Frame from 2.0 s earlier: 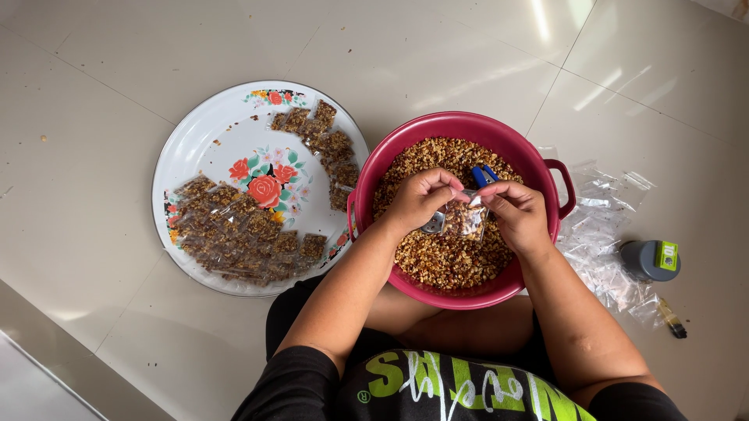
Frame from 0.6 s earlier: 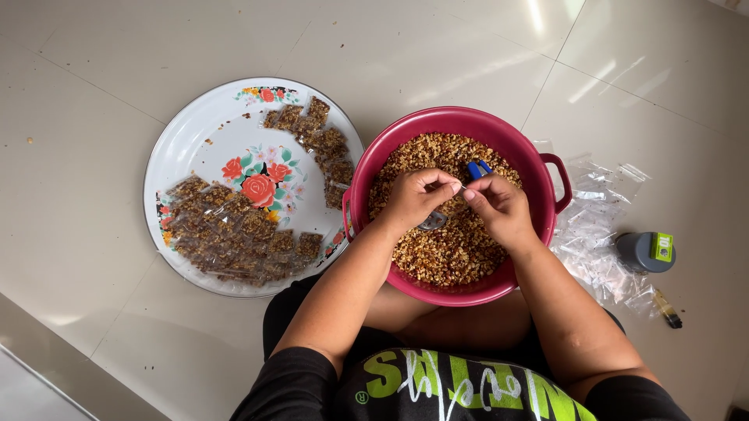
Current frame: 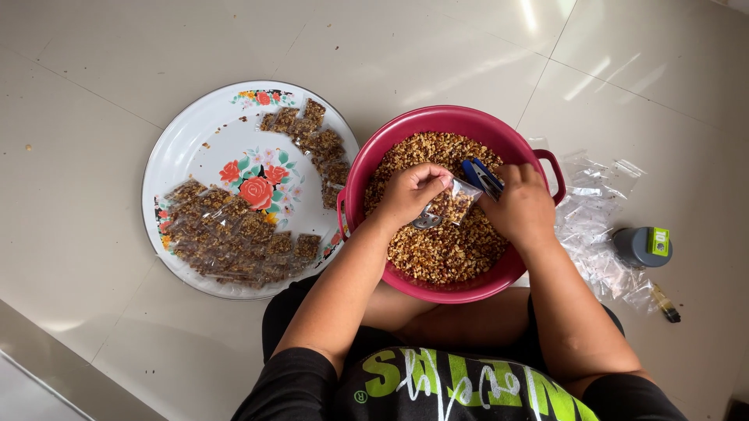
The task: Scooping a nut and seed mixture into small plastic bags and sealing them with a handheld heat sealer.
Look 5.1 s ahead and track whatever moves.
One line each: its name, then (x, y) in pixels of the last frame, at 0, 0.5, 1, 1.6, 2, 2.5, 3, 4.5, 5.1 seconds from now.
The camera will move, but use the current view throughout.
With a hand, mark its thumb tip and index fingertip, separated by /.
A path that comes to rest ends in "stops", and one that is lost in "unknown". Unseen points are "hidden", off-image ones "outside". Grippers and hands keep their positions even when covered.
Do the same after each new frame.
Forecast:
blue handheld heat sealer: (482, 178) (498, 156) (486, 167) (484, 169) (482, 170) (485, 168) (485, 167) (482, 169) (495, 163)
small plastic bag of nut mix: (456, 203) (457, 204) (460, 214) (456, 220) (456, 224) (456, 223) (459, 221) (460, 204) (456, 192)
left hand: (445, 181)/(450, 180) (448, 191)/(448, 186) (456, 198)/(452, 194) (467, 201)/(457, 172) (463, 199)/(460, 191) (463, 202)/(462, 191) (462, 201)/(462, 188) (471, 214)/(465, 204) (460, 200)/(457, 198)
right hand: (482, 197)/(501, 174) (501, 164)/(494, 166) (480, 175)/(483, 175) (473, 179)/(478, 177) (469, 181)/(476, 179) (467, 183)/(476, 178) (466, 184)/(477, 177) (474, 176)/(480, 175) (489, 169)/(487, 167)

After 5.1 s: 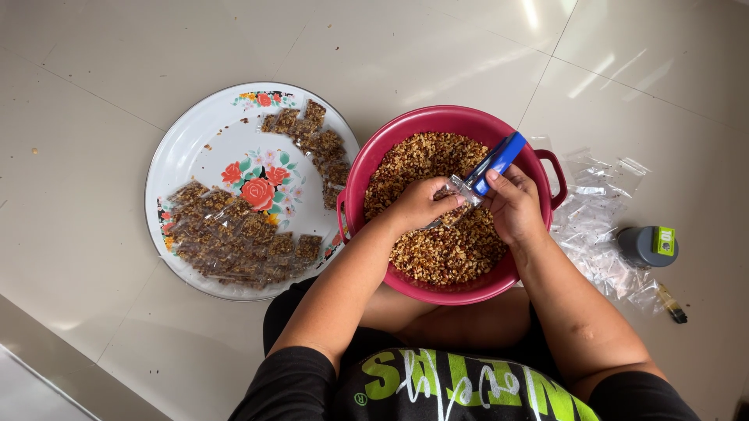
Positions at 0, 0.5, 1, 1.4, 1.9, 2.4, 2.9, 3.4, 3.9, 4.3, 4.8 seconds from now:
left hand: (461, 200)/(459, 198) (461, 202)/(458, 195) (471, 207)/(467, 179) (466, 207)/(466, 182) (463, 207)/(464, 183) (462, 206)/(464, 183) (461, 206)/(464, 183) (462, 205)/(465, 183) (464, 205)/(466, 182) (467, 206)/(464, 178) (459, 204)/(456, 199)
right hand: (490, 169)/(489, 167) (480, 177)/(485, 169) (474, 182)/(481, 172) (470, 187)/(477, 174) (467, 189)/(476, 178) (469, 188)/(477, 176) (469, 188)/(478, 176) (470, 188)/(479, 176) (471, 187)/(480, 174) (476, 181)/(482, 173) (491, 171)/(491, 166)

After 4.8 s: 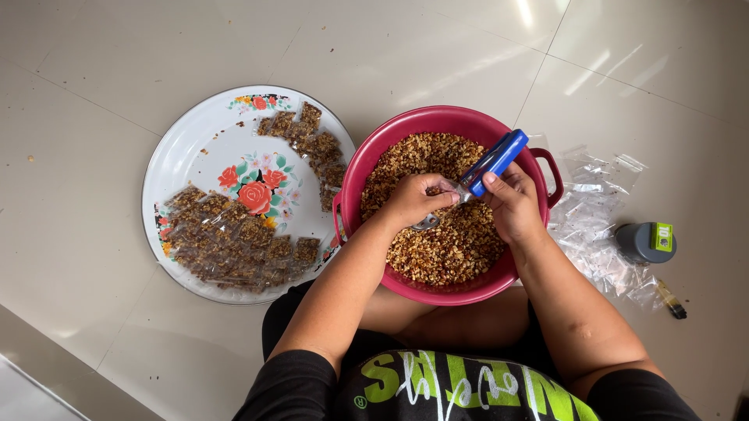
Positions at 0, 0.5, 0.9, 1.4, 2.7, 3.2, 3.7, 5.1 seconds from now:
blue handheld heat sealer: (494, 163) (487, 167) (482, 169) (482, 168) (481, 170) (481, 169) (481, 168) (488, 168)
left hand: (455, 203)/(452, 198) (456, 200)/(454, 193) stops
right hand: (486, 170)/(487, 165) (473, 182)/(481, 168) (470, 186)/(477, 170) (468, 188)/(477, 173) (465, 186)/(475, 174) (465, 186)/(475, 173) (464, 184)/(474, 174) (483, 193)/(512, 175)

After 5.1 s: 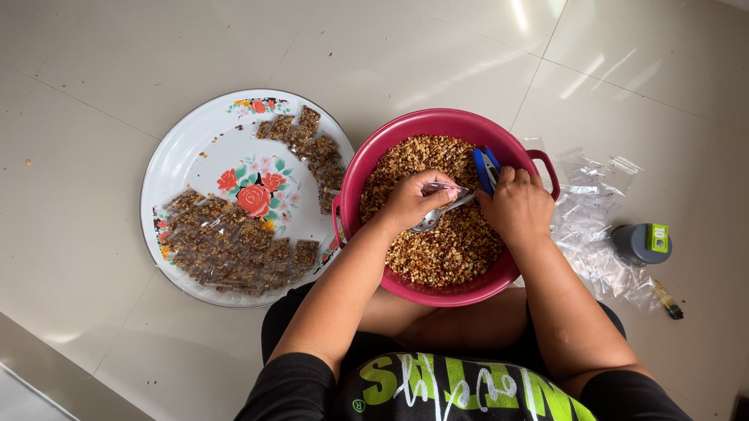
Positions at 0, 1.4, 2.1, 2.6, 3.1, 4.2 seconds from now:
small plastic bag of nut mix: (442, 189) (458, 186) (459, 186) (453, 174) (455, 176) (461, 169)
left hand: (453, 196)/(454, 191) (450, 194)/(444, 200) (456, 186)/(452, 189) (454, 189)/(448, 184) (449, 186)/(444, 190) (452, 186)/(457, 175)
right hand: (482, 195)/(511, 178) (454, 197)/(459, 191) (460, 185)/(468, 192) (453, 198)/(462, 198) (463, 185)/(467, 189) (464, 186)/(472, 173)

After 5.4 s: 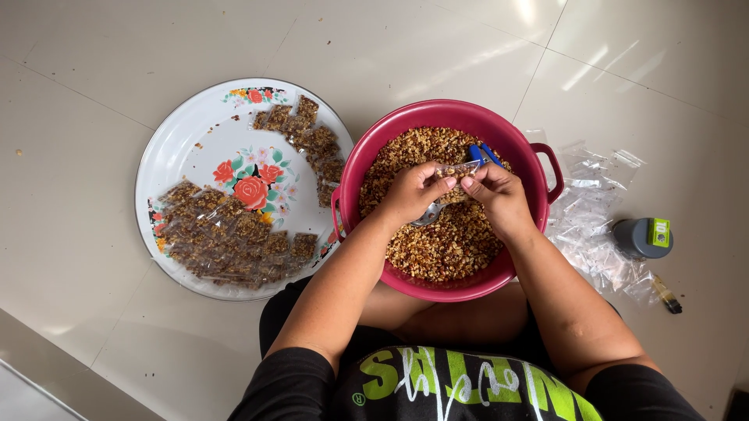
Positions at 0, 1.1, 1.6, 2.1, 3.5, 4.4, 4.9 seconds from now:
small plastic bag of nut mix: (459, 173) (462, 167) (472, 169) (287, 160) hidden hidden hidden
left hand: (452, 182)/(452, 178) (451, 186)/(447, 175) (439, 183)/(443, 170) (286, 174)/(282, 169) (243, 249)/(254, 219) (238, 251)/(255, 221) (234, 230)/(237, 223)
right hand: (463, 179)/(469, 184) (468, 180)/(471, 182) (501, 171)/(495, 167) (494, 170)/(493, 165) (490, 175)/(490, 170) (487, 175)/(488, 170) (481, 186)/(482, 180)

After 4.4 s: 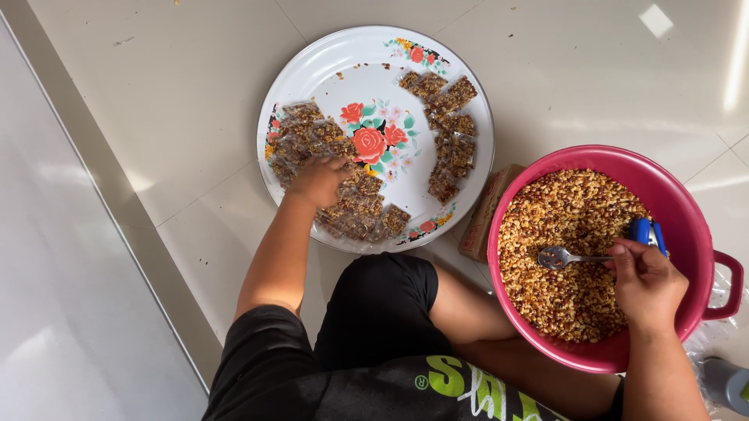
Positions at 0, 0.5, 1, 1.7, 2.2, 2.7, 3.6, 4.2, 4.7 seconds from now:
small plastic bag of nut mix: hidden hidden (327, 138) (467, 183) (513, 254) (493, 246) (550, 261) (556, 247) (555, 254)
left hand: (324, 193)/(350, 172) (324, 170)/(328, 165) (329, 164)/(333, 159) (434, 174)/(463, 154) (497, 246)/(524, 251) (487, 238)/(503, 234) (548, 247)/(556, 244) (562, 231)/(568, 206) (555, 242)/(558, 238)
right hand: (619, 251)/(622, 246) (606, 257)/(610, 252) (602, 265)/(607, 258) outside outside outside (604, 309)/(628, 282) (579, 246)/(567, 242) (566, 251)/(569, 241)

